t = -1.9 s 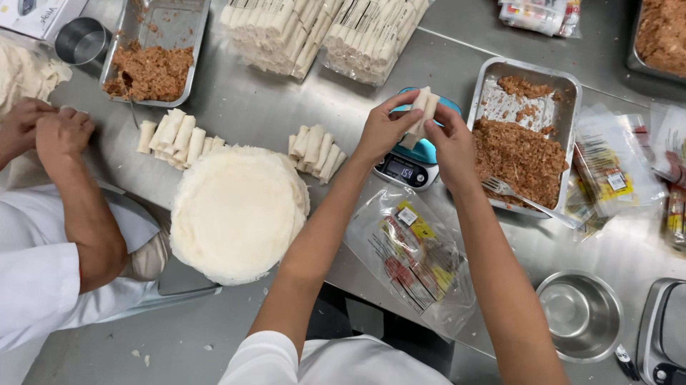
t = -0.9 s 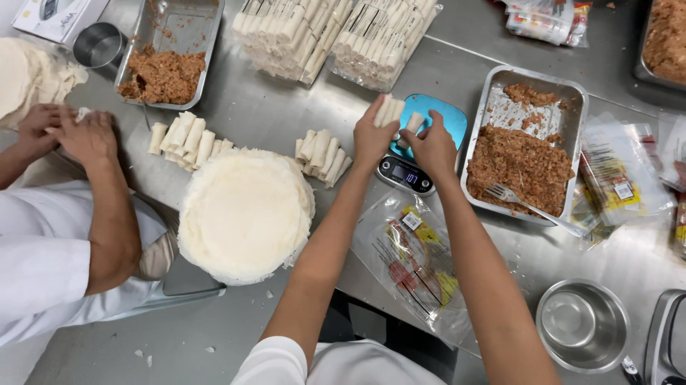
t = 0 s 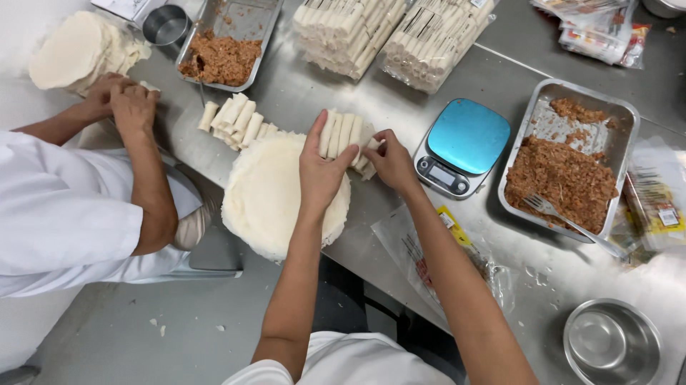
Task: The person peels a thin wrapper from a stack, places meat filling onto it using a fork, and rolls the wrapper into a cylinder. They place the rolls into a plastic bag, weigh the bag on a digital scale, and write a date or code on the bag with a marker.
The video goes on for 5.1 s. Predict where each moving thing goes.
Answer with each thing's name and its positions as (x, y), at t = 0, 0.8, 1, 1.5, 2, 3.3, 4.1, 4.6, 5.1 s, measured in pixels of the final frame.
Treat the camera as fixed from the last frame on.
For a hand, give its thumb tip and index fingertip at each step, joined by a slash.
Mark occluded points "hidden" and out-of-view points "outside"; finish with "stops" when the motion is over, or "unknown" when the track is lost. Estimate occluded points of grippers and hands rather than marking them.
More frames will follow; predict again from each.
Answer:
clear printed plastic bag: (445, 262) (445, 262) (445, 262) (445, 262) (445, 262) (446, 256) (455, 266) (470, 263) (489, 295)
bunch of spring rolls: (340, 135) (348, 160) (330, 166) (337, 171) (439, 228) (557, 326) (443, 281) (461, 261) (481, 240)
left hand: (360, 148)/(326, 109) (374, 179)/(328, 138) (354, 181)/(307, 145) (356, 183)/(306, 154) (441, 247)/(412, 201) (503, 307)/(504, 301) (479, 336)/(480, 333) (472, 342)/(482, 339) (466, 378)/(479, 378)
right hand: (364, 150)/(376, 140) (396, 163)/(392, 148) (364, 160)/(386, 142) (376, 165)/(384, 150) (439, 256)/(466, 233) (520, 334)/(601, 352) (462, 302)/(476, 285) (462, 287)/(464, 280) (476, 323)/(479, 298)

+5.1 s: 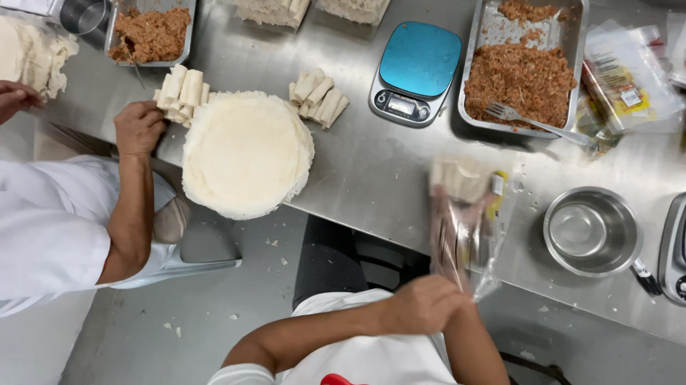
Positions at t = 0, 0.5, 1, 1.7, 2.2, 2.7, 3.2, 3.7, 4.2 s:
clear printed plastic bag: (467, 222) (435, 245) (418, 222) (391, 227) stops
bunch of spring rolls: (459, 179) (412, 213) (390, 197) stops
bunch of spring rolls: hidden hidden (314, 89) (410, 177) (394, 179) (287, 156) (368, 161) (354, 164) (381, 317)
left hand: (448, 297)/(461, 294) (440, 168)/(430, 179) (312, 88)/(312, 78) (426, 197)/(416, 167) (396, 190)/(390, 159) (291, 157)/(275, 136) (380, 167)/(363, 142) (364, 172)/(343, 144) (376, 314)/(391, 288)
right hand: (465, 257)/(463, 233) (408, 232)/(421, 205) (451, 295)/(445, 272) (436, 198)/(448, 175) (404, 198)/(417, 173) (329, 118)/(316, 109) (403, 163)/(408, 145) (375, 209)/(388, 179) (425, 281)/(427, 259)

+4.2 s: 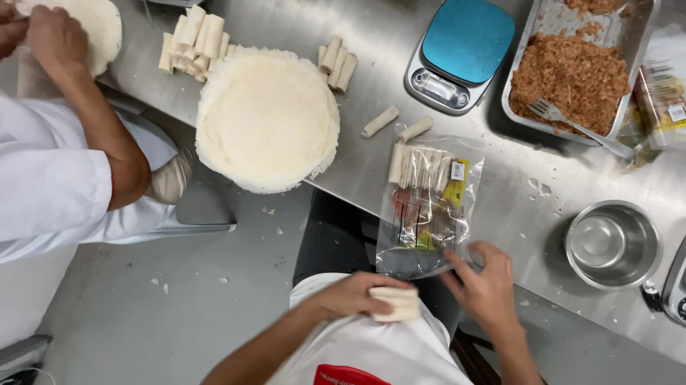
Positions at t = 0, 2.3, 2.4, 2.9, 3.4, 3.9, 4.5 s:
clear printed plastic bag: (429, 205) (420, 222) (416, 225) stops
bunch of spring rolls: (394, 304) (426, 196) (420, 197) hidden hidden hidden hidden
bunch of spring rolls: (337, 64) (337, 64) (337, 64) (337, 64) (337, 64) (328, 63) (323, 66)
left hand: (391, 301)/(407, 276) (435, 228)/(442, 209) (416, 236)/(414, 225) (427, 309)/(436, 315) (395, 120)/(382, 93) (317, 68)/(299, 47) (331, 70)/(312, 47)
right hand: (443, 273)/(450, 253) (401, 294)/(403, 287) (428, 257)/(436, 236) (478, 177)/(470, 162) (405, 117)/(415, 94) (361, 42)/(363, 36) (383, 115)/(396, 92)

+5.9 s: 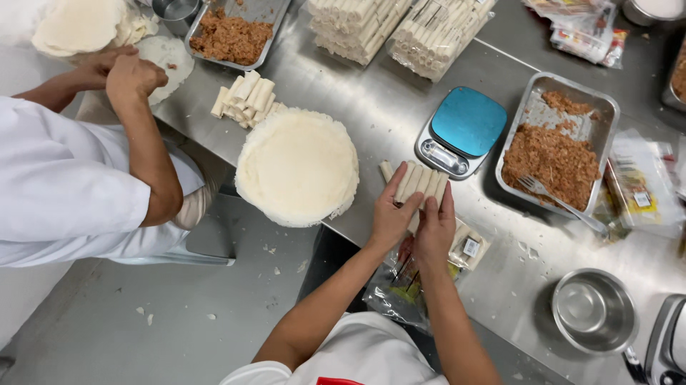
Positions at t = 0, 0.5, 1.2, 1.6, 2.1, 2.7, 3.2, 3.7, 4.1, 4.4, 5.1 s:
clear printed plastic bag: (418, 273) (418, 273) (440, 273) (437, 266) (436, 279) stops
bunch of spring rolls: (421, 185) (371, 323) (440, 237) (449, 233) hidden hidden hidden hidden hidden hidden hidden
single spring roll: (387, 172) (387, 172) (387, 172) (387, 172) (387, 172) (408, 179) (445, 142) (449, 194) (450, 206) (451, 204) (472, 212)
heap of spring rolls: (245, 99) (245, 99) (245, 99) (245, 99) (245, 99) (257, 100) (284, 93) (356, 113) (357, 120) stops
left hand: (423, 194)/(404, 161) (372, 340)/(380, 289) (437, 238)/(446, 232) (470, 258)/(475, 232) (403, 380)/(426, 378) (256, 74)/(222, 96) (282, 96)/(272, 85) (406, 150)/(388, 128) (413, 172)/(411, 158) (438, 190)/(433, 176) (437, 182)/(432, 166)
right hand: (428, 199)/(447, 182) (416, 330)/(432, 310) (425, 326)/(425, 327) (500, 264)/(507, 254) (485, 226)/(490, 212) (417, 190)/(415, 177) (463, 144)/(455, 136) (451, 187)/(455, 169) (446, 204)/(456, 190) (456, 206)/(466, 194) (471, 215)/(485, 200)

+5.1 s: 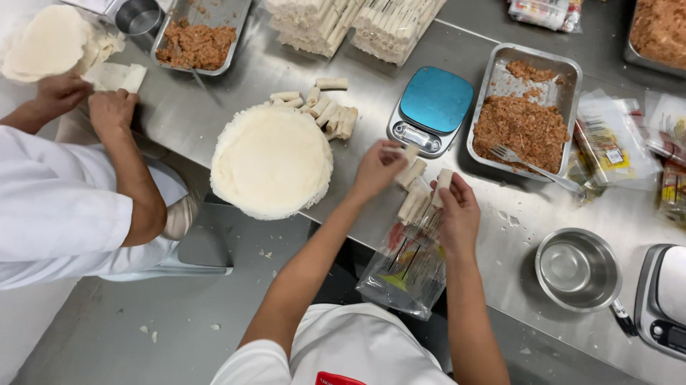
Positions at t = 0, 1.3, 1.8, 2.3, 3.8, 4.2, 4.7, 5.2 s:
clear printed plastic bag: (409, 257) (409, 257) (409, 257) (409, 257) (437, 254) stops
single spring roll: (442, 187) (426, 170) (422, 192) (466, 216) hidden hidden hidden hidden
left hand: (404, 162)/(399, 147) (401, 172)/(401, 152) (412, 191)/(410, 179) (410, 182)/(417, 176) (450, 333)/(433, 338) (448, 333)/(434, 337) (442, 331)/(431, 336) (440, 331)/(429, 334)
right hand: (441, 189)/(453, 173) (424, 178)/(434, 158) (422, 200)/(433, 181) (455, 225)/(473, 199) (434, 258)/(409, 251) (449, 247)/(439, 236) (438, 247)/(436, 237) (426, 248)/(428, 240)

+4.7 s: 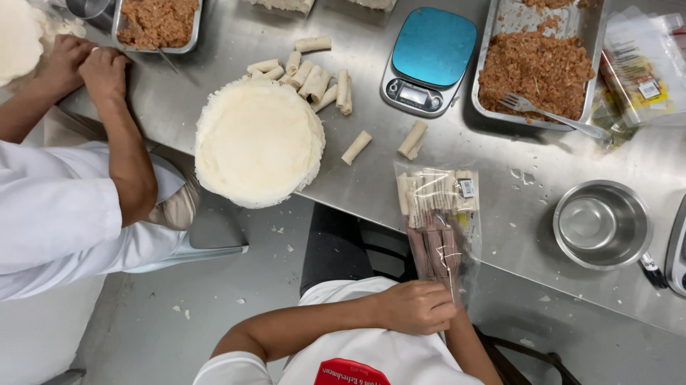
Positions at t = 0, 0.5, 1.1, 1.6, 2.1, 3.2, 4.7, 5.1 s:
clear printed plastic bag: (442, 225) (439, 222) (439, 230) (441, 228) (441, 225) (467, 187) (477, 177) (462, 203)
left hand: (450, 307)/(439, 313) (449, 306)/(437, 310) (449, 306)/(437, 309) (449, 306)/(439, 310) (450, 306)/(453, 280) (480, 157)/(464, 153) (382, 172)/(385, 165) (363, 152)/(358, 135)
right hand: (444, 216)/(441, 205) (432, 218)/(433, 209) (430, 227)/(433, 207) (426, 225)/(428, 206) (427, 212)/(412, 196) (509, 183)/(516, 124) (513, 184)/(503, 180) (414, 143)/(399, 141)

